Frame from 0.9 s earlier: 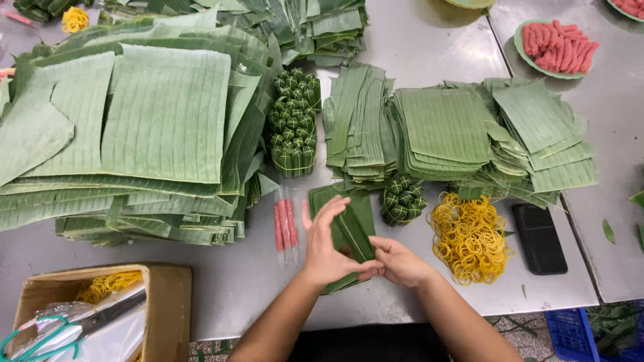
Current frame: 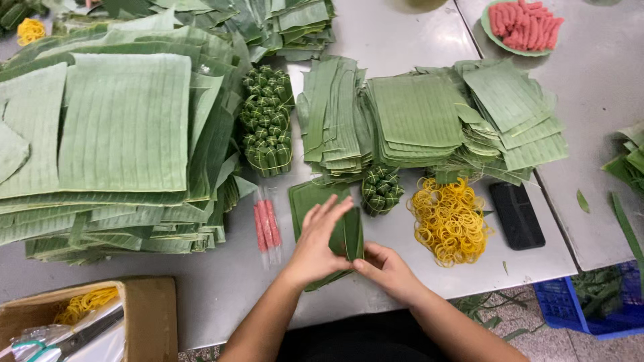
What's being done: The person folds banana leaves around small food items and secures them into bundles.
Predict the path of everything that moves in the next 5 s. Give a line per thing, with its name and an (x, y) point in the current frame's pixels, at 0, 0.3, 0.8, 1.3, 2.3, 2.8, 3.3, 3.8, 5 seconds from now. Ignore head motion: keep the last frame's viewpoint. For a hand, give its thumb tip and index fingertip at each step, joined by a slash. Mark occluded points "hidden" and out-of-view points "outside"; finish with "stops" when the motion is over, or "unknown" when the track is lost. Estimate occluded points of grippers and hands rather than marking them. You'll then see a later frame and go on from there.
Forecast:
folded banana leaf parcel: (347, 236) (363, 256) (401, 225) (396, 206) (405, 205) (396, 207) (397, 207) (384, 208) hidden
narrow banana leaf strip: (318, 105) (318, 105) (318, 105) (318, 105) (318, 105) (318, 105) (318, 105) (318, 105) (376, 151)
left hand: (362, 266)/(350, 201) (373, 295)/(367, 226) (379, 271)/(385, 215) (375, 247)/(376, 223) (373, 245)/(378, 214) (374, 247)/(374, 215) (383, 248)/(370, 218) (370, 223)/(365, 220) (364, 215)/(356, 185)
right hand: (358, 261)/(345, 245) (375, 251)/(362, 236) (404, 229)/(406, 205) (389, 212)/(401, 188) (405, 213)/(413, 186) (393, 216)/(401, 194) (392, 213)/(402, 191) (380, 223)/(379, 192) (373, 178)/(365, 167)

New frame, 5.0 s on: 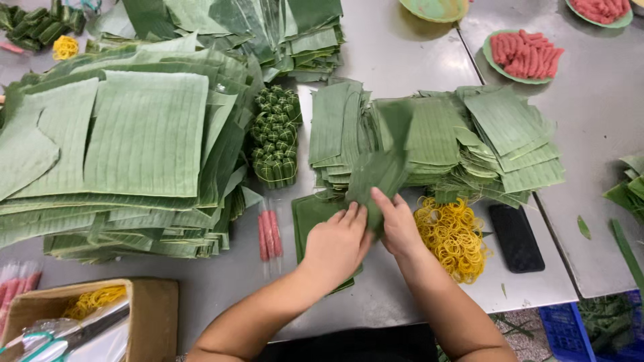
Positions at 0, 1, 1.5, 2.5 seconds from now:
narrow banana leaf strip: (382, 169) (327, 258) (315, 249) (317, 224)
left hand: (365, 230)/(358, 202) (334, 238)/(347, 231) (308, 224)/(311, 214) outside
right hand: (376, 195)/(369, 184) (354, 297)/(352, 289) (457, 253)/(458, 238) (327, 249)/(314, 241)

